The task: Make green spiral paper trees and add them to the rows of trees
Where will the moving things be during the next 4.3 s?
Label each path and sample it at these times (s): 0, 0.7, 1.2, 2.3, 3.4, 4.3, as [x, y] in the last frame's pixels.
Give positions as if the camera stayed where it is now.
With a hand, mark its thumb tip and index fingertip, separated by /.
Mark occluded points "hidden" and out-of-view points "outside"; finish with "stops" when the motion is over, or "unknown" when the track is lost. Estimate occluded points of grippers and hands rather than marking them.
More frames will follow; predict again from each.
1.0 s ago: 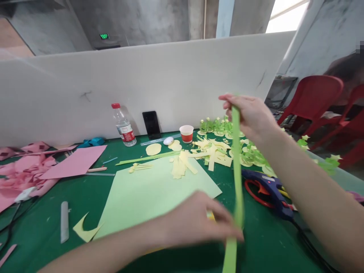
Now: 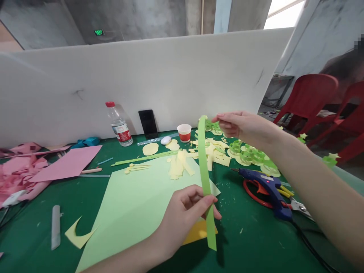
long green paper strip: [204, 171] [215, 151] [204, 205] [249, 213] [260, 219] [202, 183]
left hand: [218, 195]/[216, 208] outside [185, 157]/[190, 164] [192, 172]/[195, 174] [196, 180]/[200, 188] [196, 179]/[198, 186]
right hand: [213, 116]/[210, 130] [211, 121]/[211, 127] [190, 198]/[195, 215] [207, 186]/[214, 202] [199, 187]/[211, 208] [205, 190]/[213, 210]

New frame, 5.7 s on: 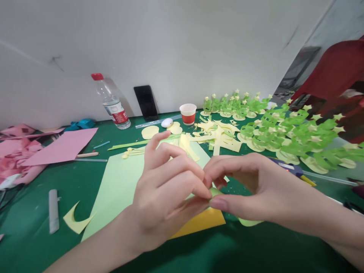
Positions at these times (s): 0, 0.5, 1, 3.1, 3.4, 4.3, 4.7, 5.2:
long green paper strip: [248, 222] [254, 228] [267, 237] [249, 234] [260, 226] [274, 226] [265, 232] [268, 234]
left hand: [212, 185]/[208, 206] [212, 181]/[224, 195] [215, 184]/[205, 201] unknown
right hand: [201, 202]/[203, 203] [208, 190]/[212, 197] [199, 205]/[202, 206] [209, 183]/[211, 191] [215, 176]/[215, 184] [212, 176]/[211, 186] [218, 204]/[216, 209] unknown

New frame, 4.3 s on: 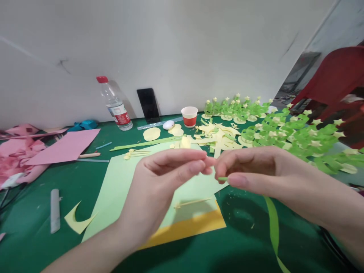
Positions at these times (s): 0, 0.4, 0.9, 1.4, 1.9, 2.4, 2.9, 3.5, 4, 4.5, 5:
long green paper strip: [274, 227] [265, 236] [269, 238] [273, 239] [275, 240] [277, 240] [280, 242] [282, 241] [279, 241] [281, 240] [282, 241]
short pale yellow paper strip: [218, 146] [218, 146] [218, 146] [218, 146] [218, 146] [218, 146] [217, 146] [197, 137] [189, 147] hidden hidden
left hand: [203, 161]/[208, 157] [184, 177]/[196, 175] [194, 163]/[197, 166] [201, 150]/[202, 153] [209, 142]/[208, 138] [183, 150]/[195, 158] [218, 139]/[213, 139] [202, 133]/[195, 138] [196, 137]/[195, 138] [204, 137]/[204, 134] [210, 137]/[209, 132]
right hand: [214, 179]/[212, 188] [219, 206]/[217, 212] unknown

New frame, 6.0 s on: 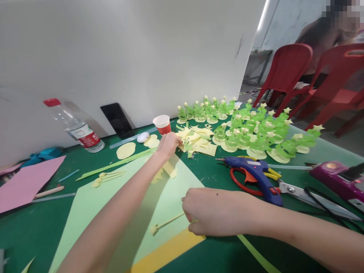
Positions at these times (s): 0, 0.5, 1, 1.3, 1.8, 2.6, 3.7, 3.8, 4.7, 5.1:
long green paper strip: [250, 246] [231, 241] [207, 244] [214, 239] [204, 256] [206, 256] [209, 244] [217, 233] [214, 229] [197, 236]
left hand: [183, 143]/[183, 139] [162, 146]/[164, 154] [159, 188]/[171, 186] [163, 189]/[178, 193] [173, 201]/[162, 217] [174, 203]/[164, 219] [167, 190]/[181, 188] [168, 191]/[185, 189] [169, 195]/[181, 201] [168, 192]/[178, 191]
right hand: [197, 227]/[204, 230] [171, 203]/[174, 203] [155, 187]/[149, 198] [154, 193]/[152, 200] [153, 212]/[156, 217] [158, 221]/[159, 222] [161, 191]/[166, 198] [158, 193]/[163, 204] [160, 201]/[160, 206] [158, 203]/[158, 203]

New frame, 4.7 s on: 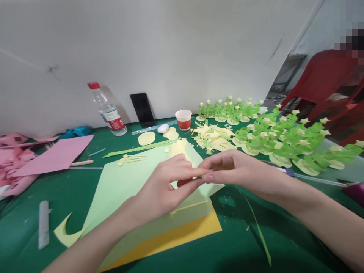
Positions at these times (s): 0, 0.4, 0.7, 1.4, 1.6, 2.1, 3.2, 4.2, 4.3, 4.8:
long green paper strip: [251, 212] [233, 216] [221, 219] [235, 192] [230, 197] [239, 200] [246, 210] [239, 206] [237, 197] [265, 197]
left hand: [203, 177]/[214, 185] [203, 174]/[210, 176] [202, 175]/[208, 171] [192, 162]/[202, 160] [193, 165]/[207, 163] [197, 171]/[207, 174] [207, 179]/[206, 186] [206, 176]/[206, 175] [195, 165]/[195, 164] [188, 156]/[181, 163]
right hand: [198, 180]/[194, 186] [196, 181]/[191, 183] [198, 183]/[197, 183] [202, 156]/[202, 165] [200, 159]/[196, 165] [195, 173]/[191, 177] [193, 186]/[197, 193] [201, 183]/[199, 184] [208, 177]/[204, 173] [224, 152]/[223, 159]

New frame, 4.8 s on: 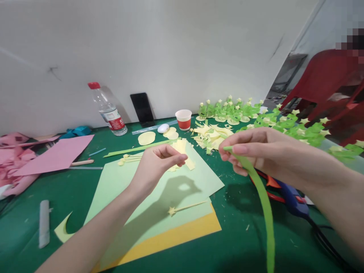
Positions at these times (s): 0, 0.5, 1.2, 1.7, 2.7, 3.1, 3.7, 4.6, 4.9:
long green paper strip: [264, 197] [279, 191] [248, 192] [234, 206] [238, 212] [240, 210] [228, 197] [230, 196] [220, 205]
left hand: [188, 156]/[181, 163] [210, 142]/[199, 157] [209, 157]/[223, 156] [208, 169]/[213, 174] [210, 173]/[221, 180] [211, 176]/[213, 182] [211, 168]/[212, 171] [200, 160]/[209, 168] [204, 163]/[212, 171]
right hand: [223, 152]/[222, 159] [224, 142]/[221, 149] [209, 158]/[208, 165] [198, 170]/[195, 177] [200, 172]/[200, 180] [200, 176]/[202, 182] [199, 173]/[205, 178] [201, 174]/[201, 176] [201, 169]/[196, 173]

